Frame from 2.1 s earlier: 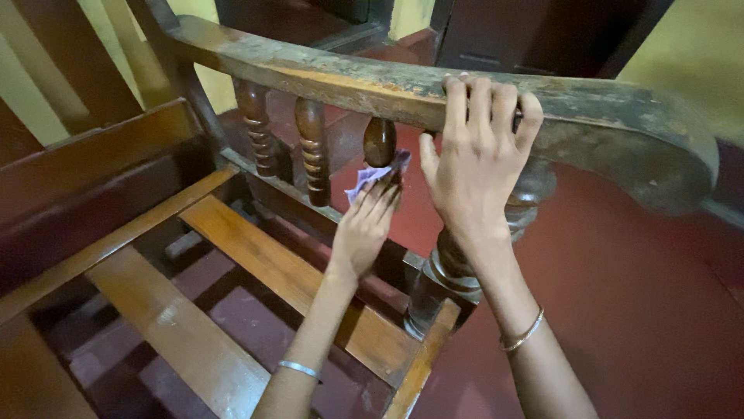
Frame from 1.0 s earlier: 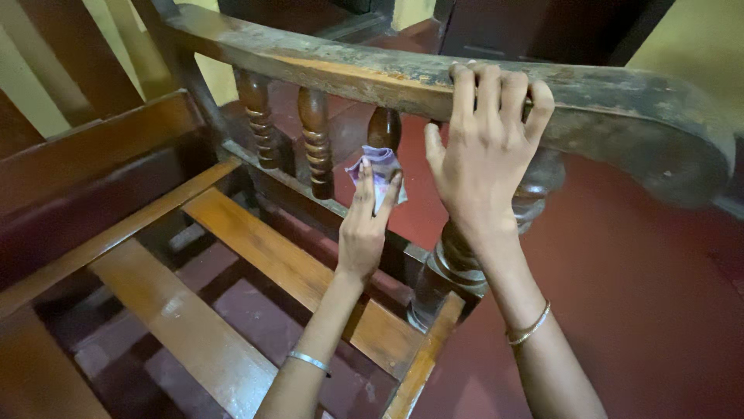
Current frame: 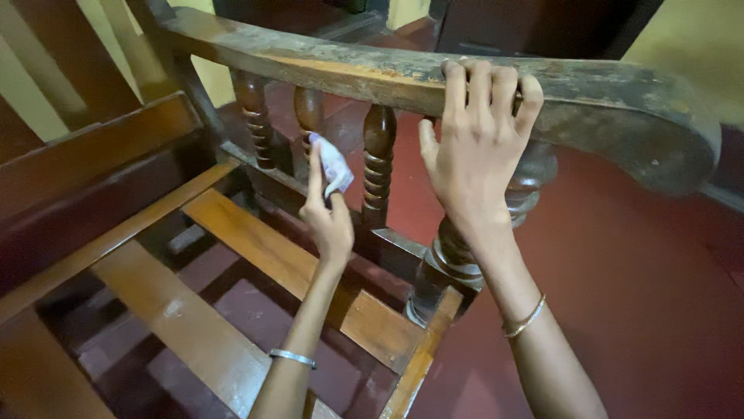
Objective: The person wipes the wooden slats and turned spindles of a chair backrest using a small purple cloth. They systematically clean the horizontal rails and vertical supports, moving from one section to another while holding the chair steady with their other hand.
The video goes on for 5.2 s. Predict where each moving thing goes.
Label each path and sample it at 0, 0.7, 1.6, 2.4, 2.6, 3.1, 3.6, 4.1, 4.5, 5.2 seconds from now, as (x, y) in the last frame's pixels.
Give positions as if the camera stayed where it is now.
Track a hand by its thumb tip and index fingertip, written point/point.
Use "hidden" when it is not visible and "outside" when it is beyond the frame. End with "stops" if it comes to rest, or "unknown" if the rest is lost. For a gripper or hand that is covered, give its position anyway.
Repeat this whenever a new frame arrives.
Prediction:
small purple and white cloth: (332, 165) (359, 170) (352, 160) (390, 202) (377, 203) (372, 178) (376, 176) (380, 186) (393, 198) (392, 186)
left hand: (332, 196)/(315, 152) (364, 202)/(356, 178) (356, 179)/(345, 162) (379, 212)/(393, 193) (390, 215)/(397, 200) (383, 218)/(393, 188) (383, 225)/(393, 200) (380, 219)/(395, 199) (382, 222)/(393, 204) (381, 215)/(393, 199)
right hand: (433, 122)/(457, 72) (435, 121)/(462, 70) (438, 125)/(458, 70) (433, 123)/(458, 72) (431, 122)/(460, 69) (428, 126)/(459, 71) (430, 131)/(464, 78) (435, 134)/(461, 78) (436, 125)/(464, 78) (433, 115)/(467, 59)

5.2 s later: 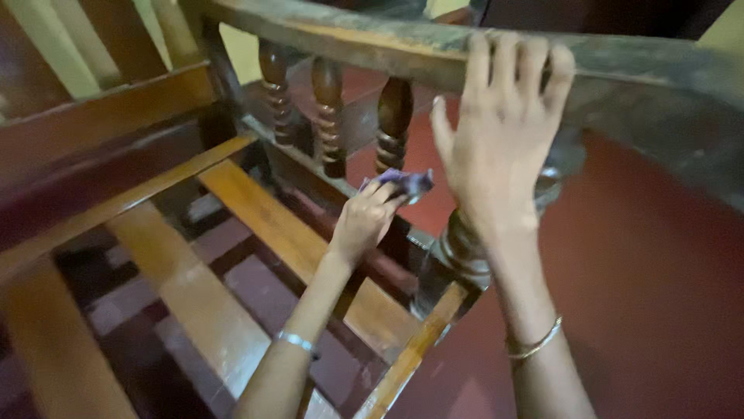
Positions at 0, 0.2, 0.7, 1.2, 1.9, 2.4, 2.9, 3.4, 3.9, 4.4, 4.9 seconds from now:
small purple and white cloth: (402, 184) (399, 205) (365, 213) (370, 217) (374, 214) (357, 201) (370, 196) (369, 209) (378, 227) (379, 202) (370, 207)
left hand: (389, 212)/(402, 197) (385, 221)/(393, 212) (365, 195)/(360, 185) (380, 221)/(362, 185) (374, 225)/(363, 208) (365, 214)/(328, 175) (379, 217)/(378, 193) (360, 195)/(362, 187) (382, 226)/(370, 203) (376, 208)/(367, 191) (362, 201)/(365, 168)
right hand: (444, 110)/(481, 53) (444, 114)/(480, 55) (453, 120)/(484, 70) (452, 124)/(475, 74) (450, 124)/(475, 69) (452, 127)/(474, 75) (454, 126)/(473, 76) (453, 127)/(476, 74) (451, 127)/(477, 59) (449, 128)/(474, 65) (453, 127)/(479, 61)

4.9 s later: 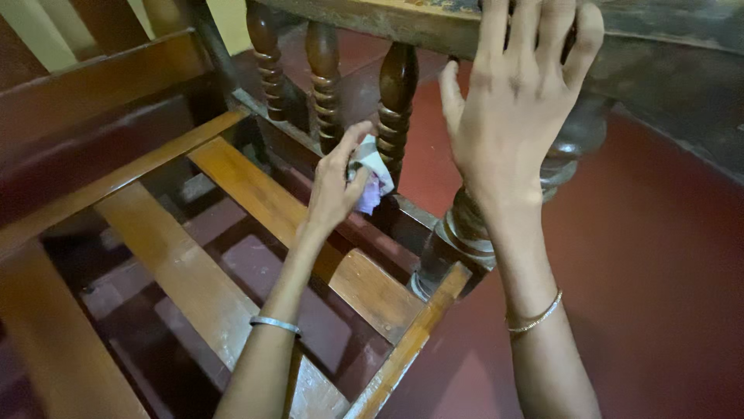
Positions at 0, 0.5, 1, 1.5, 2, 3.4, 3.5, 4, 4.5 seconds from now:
small purple and white cloth: (371, 173) (357, 169) (370, 169) (363, 168) (398, 178) (369, 161) (372, 163) (408, 158) (354, 149)
left hand: (362, 167)/(365, 129) (356, 165)/(344, 175) (370, 167)/(363, 143) (364, 186)/(361, 166) (390, 194)/(403, 171) (365, 180)/(373, 155) (366, 187)/(374, 158) (383, 196)/(406, 170) (348, 175)/(357, 151)
right hand: (466, 81)/outside (453, 80)/(483, 5) (468, 78)/(499, 22) (458, 85)/(485, 29) (479, 82)/(510, 30) (469, 77)/(502, 0) (470, 74)/outside (466, 73)/(504, 5) (464, 75)/(504, 6)

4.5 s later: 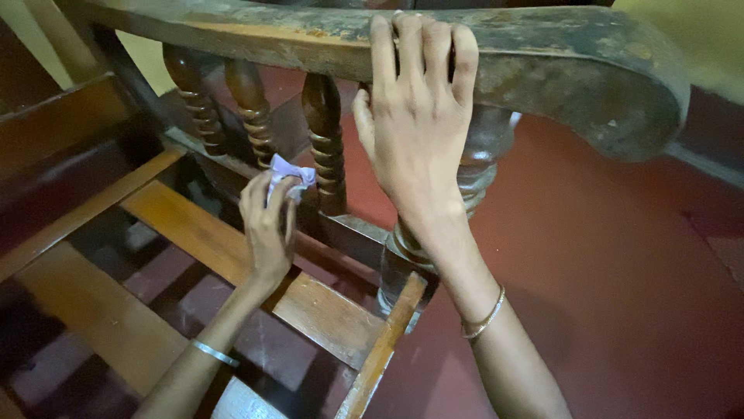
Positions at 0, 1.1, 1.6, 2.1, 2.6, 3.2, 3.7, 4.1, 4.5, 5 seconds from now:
small purple and white cloth: (292, 178) (308, 160) (305, 136) (301, 158) (307, 132) (306, 142) (306, 164) (305, 163) (309, 161) (316, 162)
left hand: (290, 205)/(294, 180) (294, 128)/(306, 149) (297, 129)/(302, 121) (294, 147)/(290, 142) (318, 139)/(307, 126) (317, 169)/(325, 156) (302, 168)/(299, 151) (303, 177)/(305, 166) (312, 184)/(322, 173) (328, 189)/(337, 169)

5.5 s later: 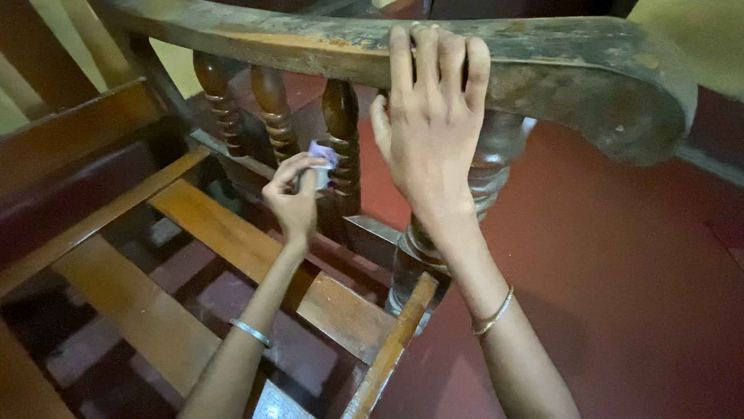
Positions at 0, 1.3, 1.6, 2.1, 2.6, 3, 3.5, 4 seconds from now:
small purple and white cloth: (322, 164) (339, 180) (338, 181) (336, 183) (353, 192) (329, 184) (312, 182) (369, 205)
left hand: (314, 173)/(320, 160) (344, 196)/(356, 181) (329, 191)/(337, 176) (328, 187)/(325, 179) (358, 212)/(368, 197) (315, 189)/(322, 173) (298, 163)/(301, 159) (314, 151)/(327, 132)
right hand: (394, 98)/(410, 31) (398, 101)/(411, 37) (398, 102)/(411, 36) (400, 102)/(414, 35) (399, 107)/(411, 36) (399, 102)/(412, 39) (308, 208)/(326, 169) (373, 206)/(383, 186)

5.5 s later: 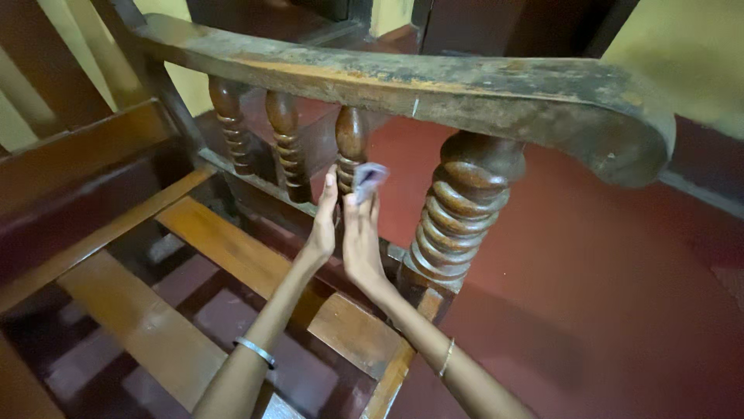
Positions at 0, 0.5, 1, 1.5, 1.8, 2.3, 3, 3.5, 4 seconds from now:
small purple and white cloth: (367, 182) (363, 172) (360, 130) (383, 140) (372, 144) (317, 133) (370, 164) (362, 177) (366, 183)
left hand: (327, 183)/(340, 163) (323, 184)/(334, 166) (325, 185)/(333, 167) (325, 186)/(332, 166) (327, 186)/(333, 165) (296, 178)/(323, 175) (293, 170)/(323, 148) (283, 171)/(336, 155) (286, 170)/(341, 156)
right hand: (357, 194)/(365, 178) (378, 157)/(360, 143) (361, 151)/(360, 143) (376, 146)/(378, 134) (374, 135)/(372, 143) (335, 163)/(324, 131) (376, 200)/(370, 180) (365, 200)/(368, 185) (375, 181)/(378, 176)

